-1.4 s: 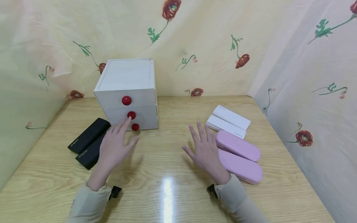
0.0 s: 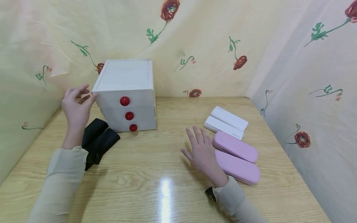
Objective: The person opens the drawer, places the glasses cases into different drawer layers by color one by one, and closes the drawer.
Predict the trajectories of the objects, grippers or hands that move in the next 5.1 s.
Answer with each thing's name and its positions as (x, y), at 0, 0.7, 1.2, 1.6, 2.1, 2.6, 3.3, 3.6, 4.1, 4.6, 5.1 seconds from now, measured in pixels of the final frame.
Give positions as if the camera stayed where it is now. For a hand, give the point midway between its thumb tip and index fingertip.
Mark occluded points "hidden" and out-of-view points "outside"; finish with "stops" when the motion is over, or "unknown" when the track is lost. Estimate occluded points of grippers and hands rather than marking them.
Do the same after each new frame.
white three-drawer cabinet: (127, 93) (127, 93) (127, 93) (127, 93) (134, 95) (147, 97) (164, 99) (168, 100) (172, 101) stops
white drawer with red knob: (124, 99) (124, 99) (124, 99) (124, 99) (132, 101) (147, 104) (163, 108) (167, 109) (172, 111) (171, 111) (173, 109)
left hand: (99, 88) (104, 87) (106, 85) (107, 86) (113, 88) (127, 90) (144, 95) (148, 96) (152, 98) (152, 97) (154, 96)
right hand: (190, 139) (186, 140) (190, 135) (192, 135) (190, 135) (188, 135) (179, 128) (175, 124) (174, 120) (175, 113) (177, 111)

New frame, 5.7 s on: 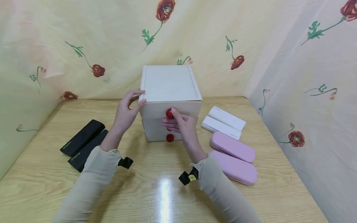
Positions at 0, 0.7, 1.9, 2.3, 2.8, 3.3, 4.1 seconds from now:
white drawer with red knob: (170, 110) (170, 114) (171, 117) (171, 118) (171, 121) (171, 123) (171, 127)
right hand: (174, 113) (175, 118) (174, 127) (174, 130) (174, 136) (175, 142) (175, 149)

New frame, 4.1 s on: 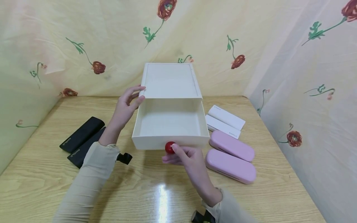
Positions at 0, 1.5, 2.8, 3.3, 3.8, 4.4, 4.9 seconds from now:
right hand: (174, 147) (173, 154) (186, 162) (207, 161) (218, 159) (226, 158) (230, 166)

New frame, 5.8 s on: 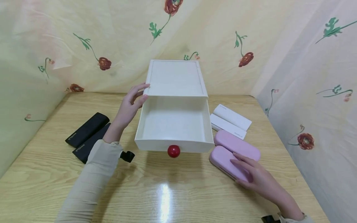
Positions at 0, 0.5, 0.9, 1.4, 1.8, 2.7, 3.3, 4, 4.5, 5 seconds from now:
pink glasses case: (233, 165) (232, 165) (232, 164) (232, 165) (236, 163) (244, 140) (246, 120) (225, 107) (192, 105) (176, 107)
right hand: (238, 172) (239, 171) (238, 171) (240, 171) (244, 169) (255, 145) (257, 127) (238, 114) (205, 112) (190, 113)

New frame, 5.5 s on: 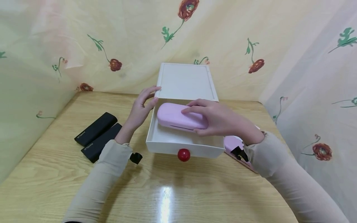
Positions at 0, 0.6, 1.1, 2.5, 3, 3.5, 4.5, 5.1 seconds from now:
pink glasses case: (238, 149) (238, 149) (238, 149) (238, 149) (238, 149) (238, 149) (238, 149) (248, 151)
right hand: (195, 122) (191, 123) (192, 117) (210, 116) (220, 119) (240, 128) (250, 150) (251, 154)

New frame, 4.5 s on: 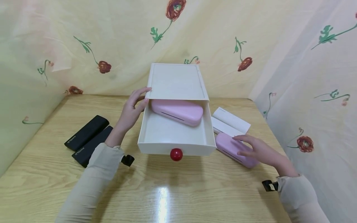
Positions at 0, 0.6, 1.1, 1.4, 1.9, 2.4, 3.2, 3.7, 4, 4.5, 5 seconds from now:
pink glasses case: (237, 150) (236, 150) (233, 152) (233, 152) (234, 151) (243, 142) (253, 125) (237, 119) (225, 118) (191, 116) (174, 119)
right hand: (241, 146) (242, 151) (241, 154) (240, 155) (241, 154) (251, 148) (266, 136) (252, 129) (241, 127) (207, 124) (191, 128)

